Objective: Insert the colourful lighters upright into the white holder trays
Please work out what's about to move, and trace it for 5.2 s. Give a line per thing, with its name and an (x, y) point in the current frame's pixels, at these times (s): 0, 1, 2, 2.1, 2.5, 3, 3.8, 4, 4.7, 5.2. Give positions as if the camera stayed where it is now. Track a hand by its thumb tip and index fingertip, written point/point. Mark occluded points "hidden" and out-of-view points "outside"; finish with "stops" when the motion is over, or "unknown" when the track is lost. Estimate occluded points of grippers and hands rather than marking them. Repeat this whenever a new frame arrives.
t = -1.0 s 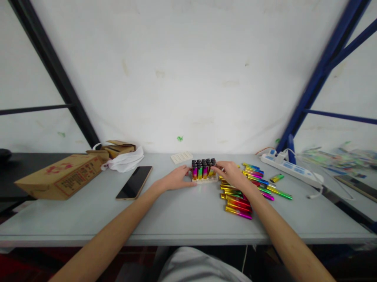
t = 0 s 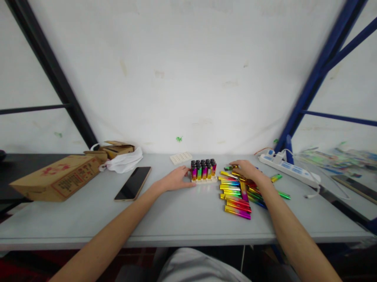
green and gold lighter: (234, 166) (226, 162) (222, 165) (222, 165) (223, 165) (216, 170) stops
red and gold lighter: hidden hidden hidden hidden hidden hidden (229, 174) (229, 175) (221, 158) (217, 163)
right hand: (234, 170)/(229, 166) (218, 158)/(224, 168) (214, 163)/(221, 172) (214, 163)/(220, 172) (216, 163)/(221, 171) (214, 165)/(219, 171) (224, 178)/(223, 179) (224, 179)/(225, 180) (224, 157)/(225, 157) (214, 163)/(210, 163)

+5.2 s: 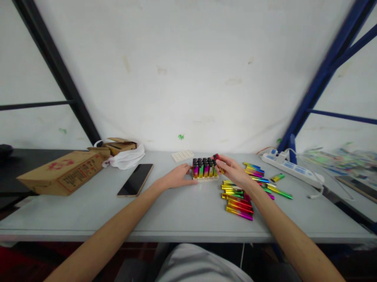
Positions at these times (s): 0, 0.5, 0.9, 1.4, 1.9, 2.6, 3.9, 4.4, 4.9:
red and gold lighter: (219, 161) (207, 157) (211, 161) (216, 161) (214, 163) (198, 171) (193, 171) stops
gold and silver lighter: hidden hidden hidden hidden hidden hidden (228, 171) (227, 150) (214, 160)
right hand: (216, 161)/(211, 161) (201, 155)/(207, 166) (206, 160)/(211, 169) (208, 158)/(214, 168) (206, 161)/(211, 168) (199, 170)/(203, 174) (228, 173)/(228, 173) (224, 148)/(224, 148) (209, 158)/(214, 167)

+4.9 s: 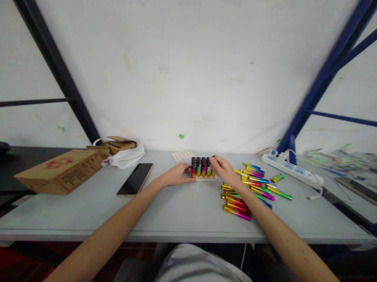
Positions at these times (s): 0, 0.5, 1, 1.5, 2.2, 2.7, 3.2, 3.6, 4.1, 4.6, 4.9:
gold and silver lighter: (214, 160) (212, 165) (212, 165) (213, 165) (203, 173) (200, 174) (199, 171) stops
blue and gold lighter: (252, 165) (252, 165) (252, 165) (252, 165) (252, 165) (252, 165) (252, 165) (252, 165) (249, 159) (221, 158) (217, 160)
right hand: (210, 158)/(215, 168) (209, 165)/(215, 173) (205, 164)/(214, 174) (209, 165)/(215, 173) (202, 170)/(207, 175) (201, 172)/(203, 175) (210, 163)/(214, 170) (254, 161)/(251, 160) (244, 160)/(246, 160) (223, 151)/(220, 153) (212, 158)/(212, 164)

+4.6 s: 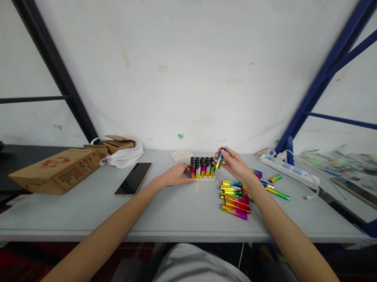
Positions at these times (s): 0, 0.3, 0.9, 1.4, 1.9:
blue and gold lighter: (220, 158) (216, 160) (216, 167) stops
right hand: (222, 151)/(219, 153) (211, 158)/(211, 164) (209, 166)/(214, 173) stops

